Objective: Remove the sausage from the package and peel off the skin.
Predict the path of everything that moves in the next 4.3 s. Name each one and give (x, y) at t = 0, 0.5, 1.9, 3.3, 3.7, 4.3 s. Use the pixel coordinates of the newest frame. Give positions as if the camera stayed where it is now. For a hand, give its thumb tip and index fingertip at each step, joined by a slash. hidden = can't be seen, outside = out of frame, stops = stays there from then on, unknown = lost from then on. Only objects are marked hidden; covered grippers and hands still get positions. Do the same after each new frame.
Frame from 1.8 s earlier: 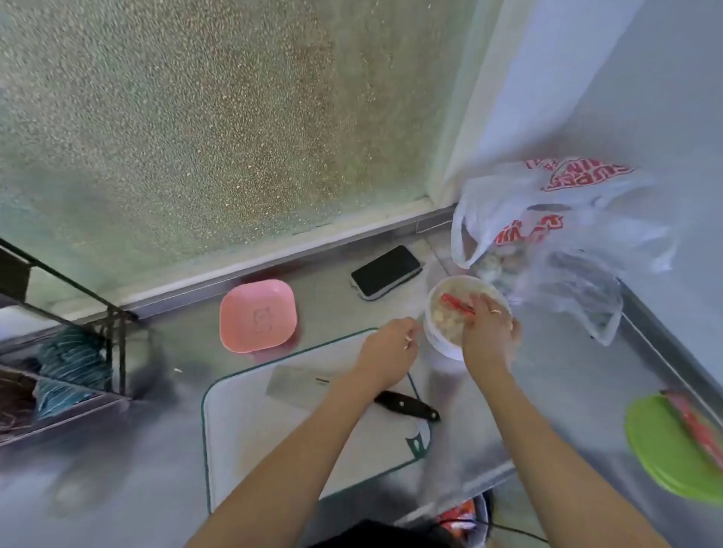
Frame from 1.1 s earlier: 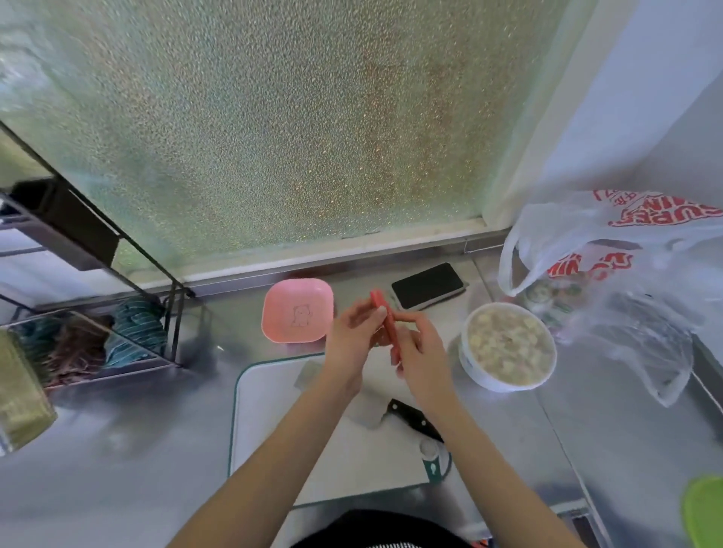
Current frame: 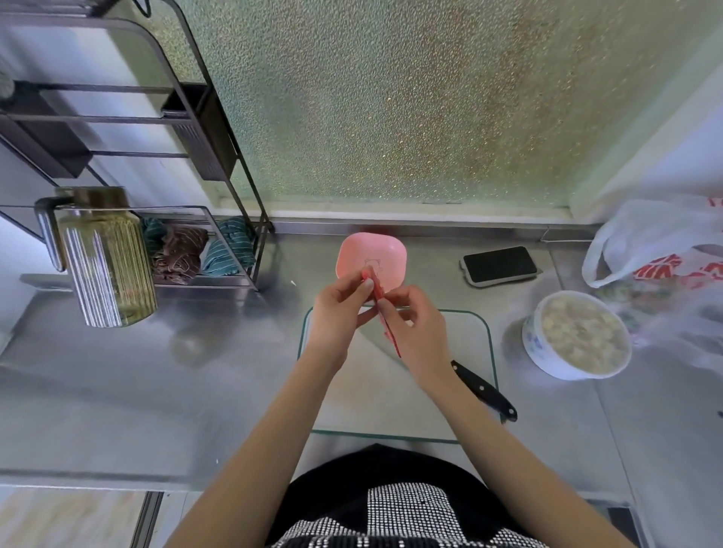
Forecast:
pink sausage: (378, 294) (384, 287) (389, 329) (408, 304) (400, 298) (378, 266)
red plastic sausage casing: (383, 310) (385, 290) (389, 329) (408, 304) (401, 299) (389, 310)
left hand: (368, 285)/(381, 280) (368, 279)/(372, 287) (391, 294)/(404, 293) (402, 340)/(406, 337) (388, 313)/(379, 334) (373, 293)/(381, 312)
right hand: (382, 300)/(384, 302) (390, 302)/(393, 303) (402, 281)/(400, 283) (426, 283)/(433, 290) (427, 287)/(428, 294) (408, 331)/(411, 337)

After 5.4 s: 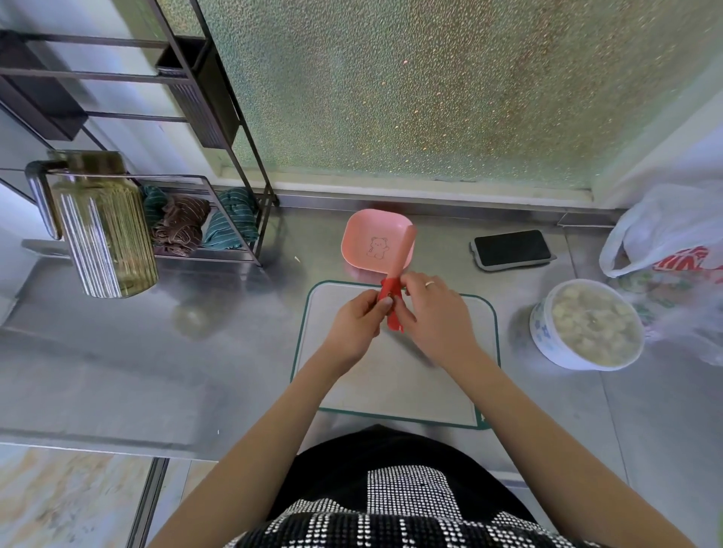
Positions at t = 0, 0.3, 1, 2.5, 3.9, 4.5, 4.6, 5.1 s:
pink sausage: (400, 255) (406, 249) (390, 252) (399, 284) (397, 310) (357, 320) (356, 319) (394, 330)
red plastic sausage casing: (392, 299) (391, 298) (387, 305) (396, 337) (395, 350) (393, 374) (393, 375) (362, 351)
left hand: (387, 296)/(388, 316) (376, 289)/(378, 313) (368, 282)/(383, 301) (392, 319)/(400, 319) (390, 336)/(401, 326) (379, 338)/(373, 324) (380, 338)/(373, 319) (378, 325)/(380, 336)
right hand: (394, 293)/(404, 291) (395, 285)/(399, 294) (387, 295)/(394, 307) (384, 320)/(393, 333) (389, 336)/(399, 350) (382, 345)/(391, 359) (380, 347)/(390, 360) (412, 333)/(410, 297)

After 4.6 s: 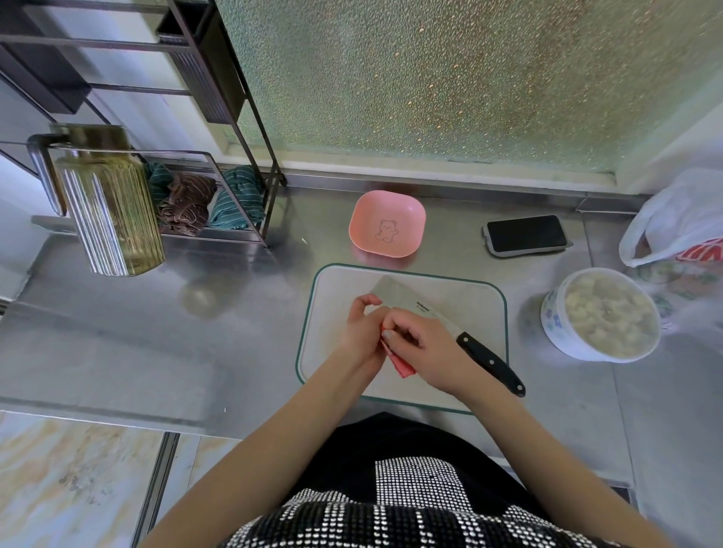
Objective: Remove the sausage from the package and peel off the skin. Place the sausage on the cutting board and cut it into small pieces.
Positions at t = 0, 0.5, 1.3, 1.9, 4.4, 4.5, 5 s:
pink sausage: (363, 304) (401, 315) (432, 297) (400, 318) (389, 316) (388, 314) (380, 319)
red plastic sausage casing: (399, 360) (368, 337) (325, 322) (373, 333) hidden (530, 478) hidden
left hand: (386, 323)/(380, 304) (384, 310)/(387, 322) (360, 291)/(349, 306) (356, 303)/(371, 308) (388, 325)/(383, 320) (388, 322)/(383, 318) (368, 324)/(382, 320)
right hand: (386, 332)/(396, 346) (420, 319)/(418, 283) (427, 303)/(423, 303) (393, 308)/(401, 308) (558, 499)/(547, 501) (567, 500)/(572, 500) (488, 350)/(494, 332)

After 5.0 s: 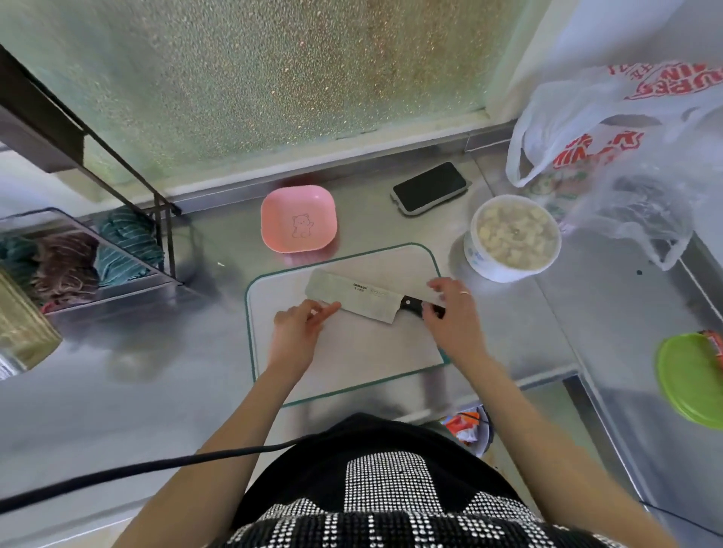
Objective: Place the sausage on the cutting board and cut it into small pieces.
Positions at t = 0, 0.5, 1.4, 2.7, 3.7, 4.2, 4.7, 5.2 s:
pink sausage: (323, 314) (321, 322) (352, 309) (356, 305) (359, 304) (356, 307) stops
cleaver with black handle: (376, 302) (380, 304) (381, 299) (369, 300) (371, 310) (387, 306) (366, 311) (364, 313)
left hand: (314, 322)/(325, 314) (308, 334)/(317, 323) (333, 335)/(350, 308) (334, 330)/(351, 302) (355, 316)/(363, 300) (346, 327)/(360, 304) (338, 329)/(350, 307) (338, 332)/(354, 301)
right hand: (429, 304)/(430, 286) (393, 317)/(398, 294) (382, 310)/(381, 287) (375, 313)/(374, 293) (379, 321)/(379, 312) (394, 315)/(394, 307) (374, 321)/(375, 320) (372, 329)/(373, 315)

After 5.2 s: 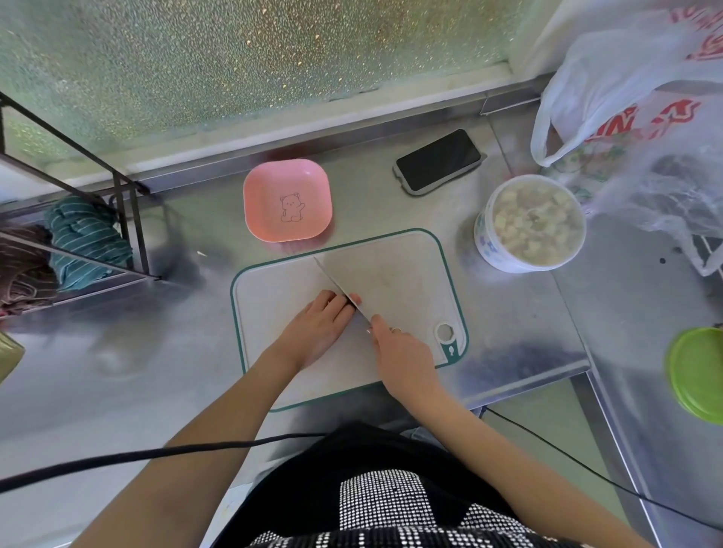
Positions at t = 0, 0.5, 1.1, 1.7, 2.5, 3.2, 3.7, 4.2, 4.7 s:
pink sausage: (349, 303) (345, 307) (348, 302) (344, 306) (338, 310) (332, 312) (331, 312) (331, 316) (337, 307)
cleaver with black handle: (363, 313) (365, 309) (363, 315) (381, 306) (355, 319) (350, 320) (348, 328) (362, 318) (355, 319)
left hand: (334, 329)/(351, 297) (330, 329)/(341, 302) (332, 328)/(345, 301) (334, 322)/(341, 303) (328, 331)/(335, 311) (323, 337)/(330, 313) (320, 341)/(333, 307) (319, 343)/(327, 318) (320, 338)/(336, 305)
right hand: (371, 331)/(372, 314) (373, 322)/(374, 317) (370, 329)/(373, 317) (387, 316)/(390, 307) (365, 333)/(366, 307) (360, 333)/(362, 323) (356, 340)/(359, 322) (372, 333)/(373, 317) (363, 334)/(366, 326)

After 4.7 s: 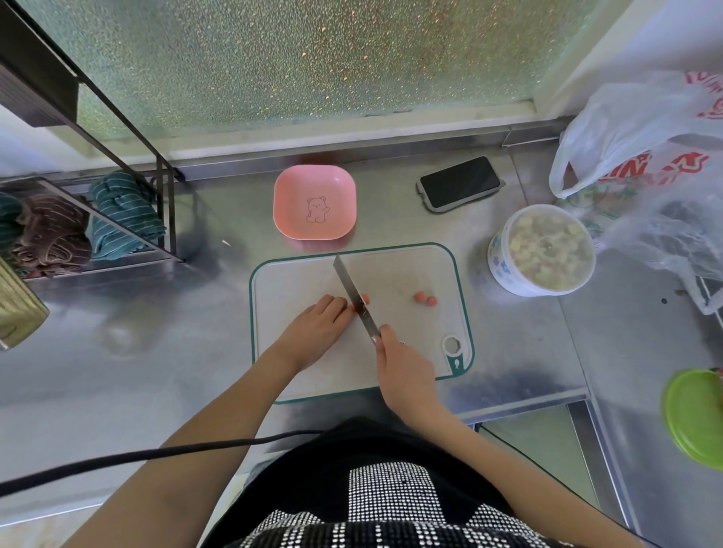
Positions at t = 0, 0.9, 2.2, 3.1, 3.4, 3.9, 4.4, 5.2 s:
cleaver with black handle: (368, 321) (386, 320) (413, 315) (384, 315) (376, 315) (368, 317) (385, 313) (365, 311)
left hand: (330, 338)/(350, 306) (338, 327)/(355, 304) (371, 259)/(384, 268) (339, 325)/(354, 309) (337, 328)/(351, 312) (335, 330)/(352, 306) (333, 332)/(344, 313) (339, 319)/(341, 307)
right hand: (376, 336)/(378, 329) (394, 335)/(397, 323) (419, 299)/(399, 304) (390, 316)/(389, 321) (383, 325)/(388, 303) (376, 346)/(383, 326) (394, 330)/(396, 306) (375, 326)/(383, 305)

